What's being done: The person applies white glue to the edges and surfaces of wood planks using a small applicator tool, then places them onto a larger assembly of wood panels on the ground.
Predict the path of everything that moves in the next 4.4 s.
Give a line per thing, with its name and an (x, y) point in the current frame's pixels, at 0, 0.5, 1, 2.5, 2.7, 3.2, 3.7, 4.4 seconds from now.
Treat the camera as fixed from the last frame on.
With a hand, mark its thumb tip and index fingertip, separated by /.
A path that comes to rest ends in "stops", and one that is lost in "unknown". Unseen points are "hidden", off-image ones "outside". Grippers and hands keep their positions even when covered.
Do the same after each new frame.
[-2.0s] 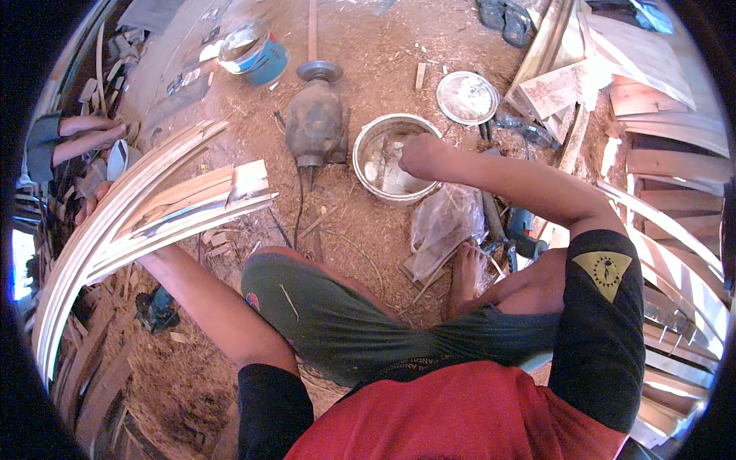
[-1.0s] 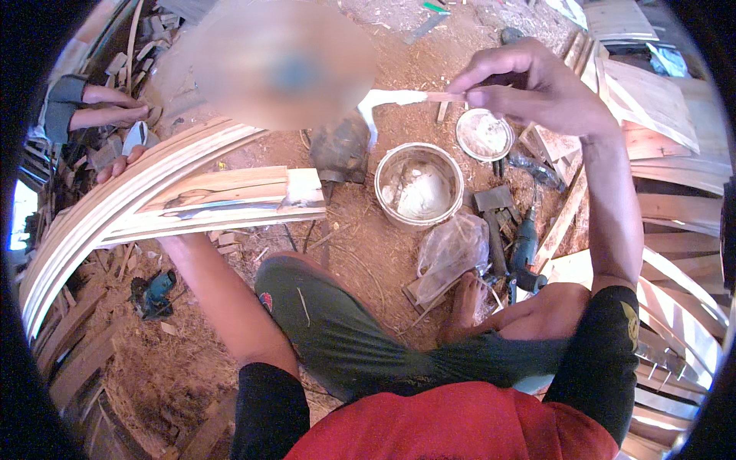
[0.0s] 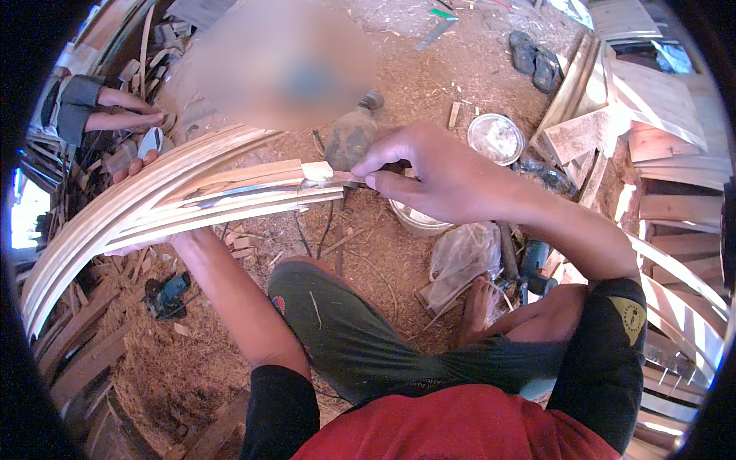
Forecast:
grooved wood plank with dark looping grain: (201, 204) (194, 209) (204, 242) (193, 233) (196, 238) stops
grooved wood plank with straight streaks: (136, 193) (137, 195) (161, 188) stops
small wooden glue applicator stick: (339, 176) (362, 115) (327, 103) (339, 117) (325, 118) (316, 98) (325, 127) (453, 166)
left hand: (106, 262)/(118, 179) (107, 241)/(122, 184) (109, 204)/(113, 208) (114, 211)/(118, 209) (115, 206)/(117, 207) (113, 212)/(117, 209) (115, 204)/(118, 204) (113, 206)/(116, 205)
right hand: (375, 180)/(360, 170) (408, 135)/(391, 130) (360, 110)/(347, 101) (387, 127)/(371, 120) (357, 119)/(346, 107) (352, 106)/(342, 96) (359, 135)/(348, 130) (433, 190)/(437, 190)

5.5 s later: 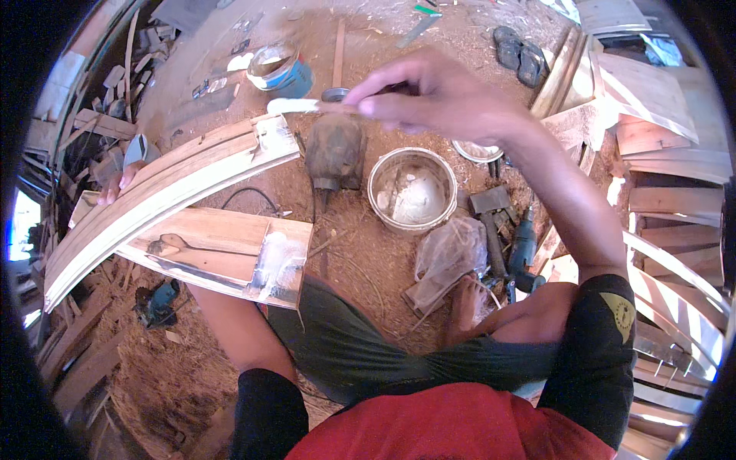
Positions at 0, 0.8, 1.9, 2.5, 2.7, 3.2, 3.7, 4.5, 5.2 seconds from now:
grooved wood plank with dark looping grain: (186, 248) (186, 239) (187, 218) (182, 167) (188, 173) (162, 213) hidden hidden hidden
grooved wood plank with straight streaks: (155, 193) (146, 194) (138, 198) (126, 170) (159, 162) (133, 163) hidden hidden hidden
small wooden glue applicator stick: (322, 107) (298, 140) (301, 142) (410, 188) (414, 188) hidden hidden hidden hidden
left hand: (104, 209)/(106, 210) (101, 208)/(104, 210) (102, 197)/(110, 189) (105, 221)/(117, 167) (121, 213)/(137, 174) (114, 224)/(146, 184) unknown
right hand: (371, 109)/(359, 108) (329, 141)/(318, 136) (323, 147)/(315, 145) (425, 174)/(429, 175) (407, 121)/(411, 116) (166, 147)/(185, 132) unknown

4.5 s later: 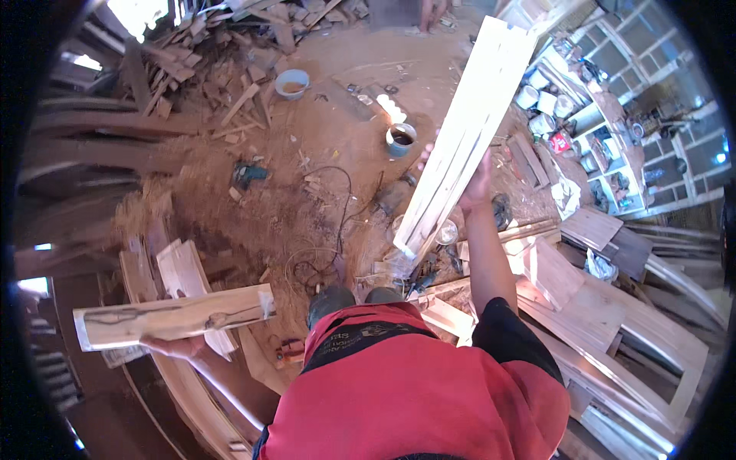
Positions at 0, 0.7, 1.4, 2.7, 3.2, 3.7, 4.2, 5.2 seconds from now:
grooved wood plank with dark looping grain: (175, 319) outside outside outside outside outside outside outside
grooved wood plank with straight streaks: (463, 138) (276, 191) (176, 270) (142, 404) (139, 418) (143, 424) (144, 424) (156, 437)
left hand: (142, 344)/(138, 307) outside outside outside outside outside outside outside
right hand: (492, 148)/(436, 131) (257, 164)/(260, 146) (151, 234)/(151, 229) (125, 389)/(131, 401) (134, 421)/(130, 409) (139, 427)/(139, 419) (146, 430)/(139, 417) (162, 445)/(163, 432)

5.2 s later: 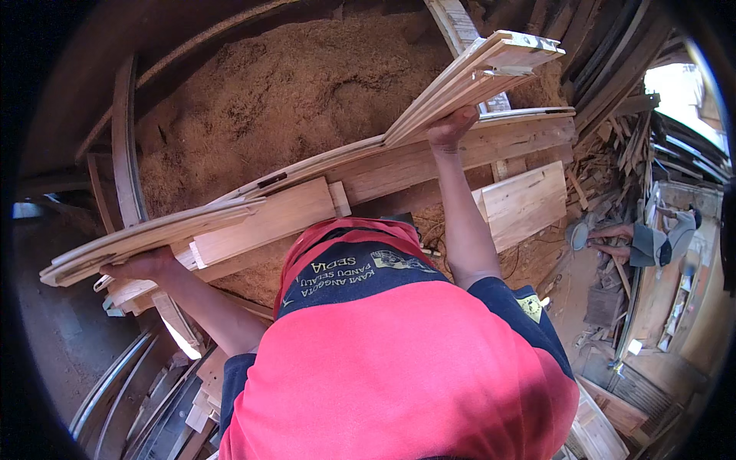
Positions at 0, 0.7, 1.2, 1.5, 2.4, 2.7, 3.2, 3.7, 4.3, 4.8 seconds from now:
grooved wood plank with dark looping grain: (149, 239) (152, 194) (154, 187) (161, 183) (185, 199) (187, 151) (197, 155) (194, 174) (193, 166) (189, 161)
left hand: (104, 275)/(109, 234) (118, 225)/(117, 179) (133, 221)/(132, 178) (147, 213)/(146, 171) (183, 222)/(179, 179) (201, 182)/(182, 153) (212, 181)/(187, 154) (188, 170)/(179, 145) (239, 149)/(192, 144) (233, 147)/(175, 153)
right hand: (468, 112)/(444, 94) (472, 110)/(447, 90) (469, 108)/(459, 82) (473, 111)/(457, 83) (462, 109)/(446, 84) (471, 108)/(445, 86) (468, 103)/(447, 82) (475, 103)/(453, 76) (478, 104)/(449, 84) (474, 109)/(463, 87)

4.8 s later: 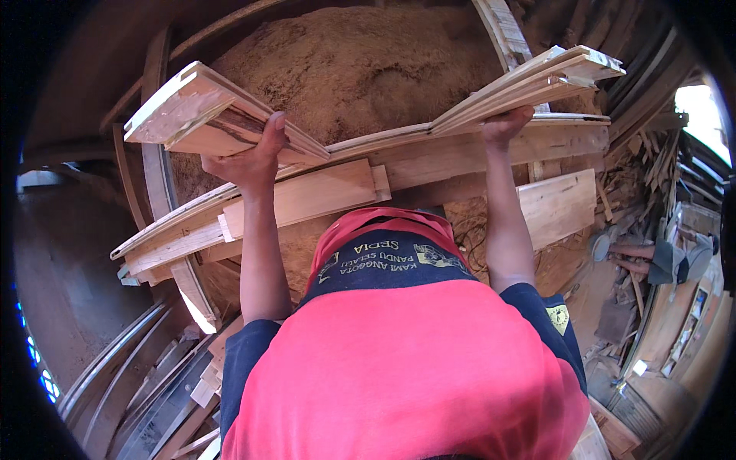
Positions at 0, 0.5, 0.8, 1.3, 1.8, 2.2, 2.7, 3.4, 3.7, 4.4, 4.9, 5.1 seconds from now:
grooved wood plank with dark looping grain: (236, 124) (237, 134) (241, 134) (266, 141) (266, 141) (266, 141) (266, 141) (266, 141) hidden hidden hidden hidden
grooved wood plank with straight streaks: (523, 89) (525, 89) (524, 87) (503, 88) (503, 88) (503, 88) (503, 88) (503, 88) (503, 88) hidden hidden hidden
small wooden glue applicator stick: hidden hidden hidden hidden hidden hidden hidden hidden hidden (511, 371) (479, 332) (474, 326)
stack of wide wood panels: (552, 210) (552, 210) (552, 210) (552, 210) (552, 210) (559, 206) (564, 226) (515, 339) (549, 386) (539, 341) (528, 313) (523, 313)
left hand: (283, 116)/(218, 117) (272, 123)/(204, 141) (271, 122)/(204, 131) (296, 186)/(270, 177) (379, 224)/(373, 218) (408, 241)/(401, 245) (395, 218)/(389, 222) (533, 261)/(538, 278) (550, 297)/(547, 304) (541, 333)/(536, 326) (534, 310)/(532, 306) (529, 309)/(528, 307)
right hand: (523, 107)/(511, 84) (518, 107)/(502, 89) (513, 105)/(498, 88) (544, 164)/(533, 148) (555, 247)/(551, 250) (542, 239)/(526, 225) (533, 244)/(527, 244) (471, 360)/(492, 362) (496, 384)/(503, 384) (507, 375)/(504, 371) (476, 335)/(475, 334) (474, 328)/(472, 327)

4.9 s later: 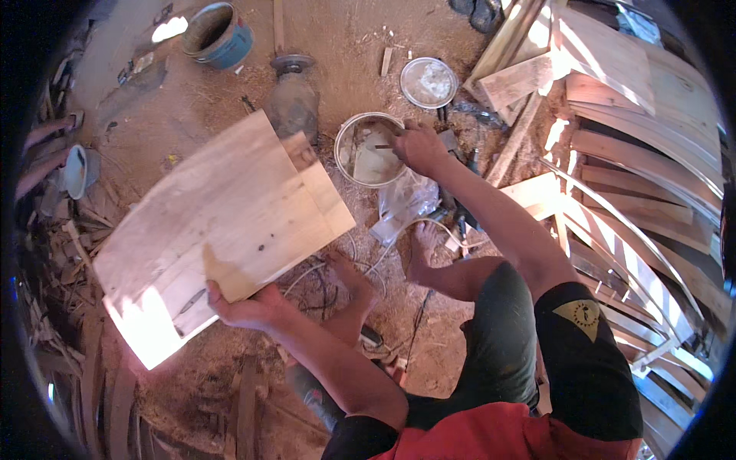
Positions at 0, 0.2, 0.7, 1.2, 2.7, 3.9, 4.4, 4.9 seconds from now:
small wooden glue applicator stick: (389, 146) (384, 150) (387, 129) (403, 141) (365, 169) (378, 133) (371, 134) (389, 174)
stack of wide wood panels: (219, 230) (233, 195) (249, 219) (242, 229) (257, 233) hidden hidden hidden
left hand: (205, 288)/(206, 257) (216, 247)/(213, 217) (230, 234)/(219, 209) (226, 233)/(216, 209) (233, 229)/(226, 197) unknown
right hand: (402, 149)/(401, 146) (389, 148)/(389, 146) (384, 145)/(386, 142) (421, 136)/(418, 128) (395, 175)/(381, 168) (396, 136)/(398, 133) (391, 139)/(390, 131) (416, 169)/(408, 163)

